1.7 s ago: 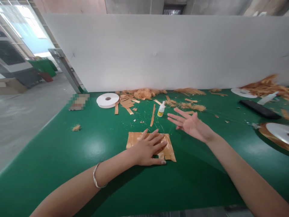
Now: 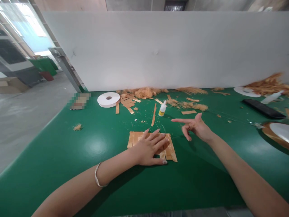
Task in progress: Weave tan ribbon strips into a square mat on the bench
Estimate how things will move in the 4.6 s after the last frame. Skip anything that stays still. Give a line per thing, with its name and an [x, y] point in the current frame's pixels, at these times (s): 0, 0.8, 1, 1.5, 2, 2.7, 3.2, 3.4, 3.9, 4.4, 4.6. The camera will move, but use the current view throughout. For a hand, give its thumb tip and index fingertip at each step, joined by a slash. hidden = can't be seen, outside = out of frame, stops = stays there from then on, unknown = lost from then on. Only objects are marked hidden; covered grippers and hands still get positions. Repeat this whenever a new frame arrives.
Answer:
right hand: [196, 112]/[170, 123] [176, 125]/[180, 129] [177, 125]/[183, 129] [185, 118]/[188, 125] [186, 118]/[187, 117] [189, 118]/[195, 116] unknown

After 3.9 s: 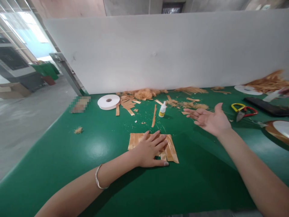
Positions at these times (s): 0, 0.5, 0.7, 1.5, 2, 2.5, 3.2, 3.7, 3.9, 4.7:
right hand: [221, 101]/[202, 116] [187, 121]/[199, 120] [185, 127]/[198, 123] [201, 107]/[193, 119] [206, 106]/[185, 112] [209, 106]/[181, 105] [180, 130]/[180, 108] [181, 123]/[183, 108] [190, 114]/[176, 115] [194, 112]/[172, 125]

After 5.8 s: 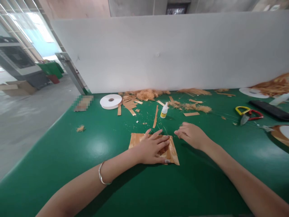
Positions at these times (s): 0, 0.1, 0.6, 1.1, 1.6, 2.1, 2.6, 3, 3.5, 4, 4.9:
loose tan ribbon threads: hidden hidden hidden hidden hidden [180, 128] [186, 125] [185, 129] [185, 133] [185, 133] [180, 134]
right hand: [174, 132]/[182, 141] [175, 129]/[184, 139] [199, 111]/[198, 130] [206, 108]/[202, 122] [210, 109]/[185, 114] [190, 123]/[202, 98] [184, 123]/[205, 99] [216, 106]/[201, 100] [209, 106]/[187, 109] [202, 110]/[182, 115] [188, 118]/[193, 134]

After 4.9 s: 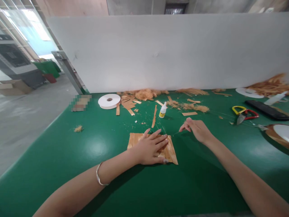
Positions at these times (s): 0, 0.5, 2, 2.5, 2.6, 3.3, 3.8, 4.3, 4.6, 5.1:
scissors with red and yellow handles: [244, 114] [244, 114] [244, 114] [246, 108] [245, 109] [238, 123] [213, 139] [198, 145] [192, 141] [187, 141]
loose tan ribbon threads: [178, 133] [178, 133] [178, 127] [177, 122] [177, 122] [172, 128] stops
left hand: [169, 162]/[171, 140] [169, 163]/[171, 140] [179, 128]/[177, 130] [177, 120]/[176, 126] [177, 121]/[176, 127] [174, 125]/[172, 131] [175, 126]/[174, 131] [178, 127]/[176, 133] stops
right hand: [187, 118]/[192, 133] [193, 113]/[195, 131] [250, 106]/[250, 108] [245, 106]/[244, 110] unknown

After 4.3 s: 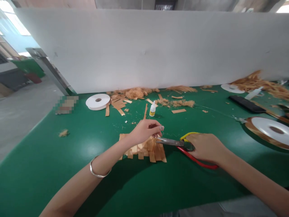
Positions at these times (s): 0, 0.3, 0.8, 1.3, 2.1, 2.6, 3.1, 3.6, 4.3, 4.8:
scissors with red and yellow handles: [183, 144] [177, 141] [173, 140] [172, 140] [175, 142] [171, 141] [174, 138] [176, 135] [203, 122] [215, 122]
loose tan ribbon threads: [162, 131] [161, 131] [160, 129] [158, 126] [155, 127] [156, 127] [155, 127] [148, 126] [127, 106] [103, 104]
left hand: [164, 127]/[163, 133] [164, 127]/[163, 132] [164, 126]/[161, 132] [161, 122]/[159, 128] [159, 122]/[156, 127] [161, 123]/[158, 129] [160, 122]/[158, 128] [156, 115]/[153, 120] [127, 105]/[124, 111] [106, 103]/[103, 108]
right hand: [184, 146]/[185, 144] [179, 142]/[183, 142] [174, 142]/[180, 142] [174, 143]/[180, 144] [181, 145]/[188, 145] [177, 143]/[184, 145] unknown

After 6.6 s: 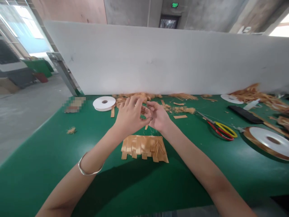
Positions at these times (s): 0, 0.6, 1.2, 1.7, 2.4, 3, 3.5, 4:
loose tan ribbon threads: [146, 107] [134, 112] [140, 108] [146, 103] [125, 116] [143, 114] [171, 109] [167, 106]
left hand: [147, 115]/[145, 101] [135, 112]/[130, 115] [127, 114]/[131, 120] [112, 108]/[116, 114] [127, 106]/[126, 112] [132, 111]/[134, 113] [118, 104]/[121, 105] [116, 106]/[119, 108]
right hand: [146, 102]/[154, 110] [142, 105]/[135, 108] [158, 103]/[154, 100] unknown

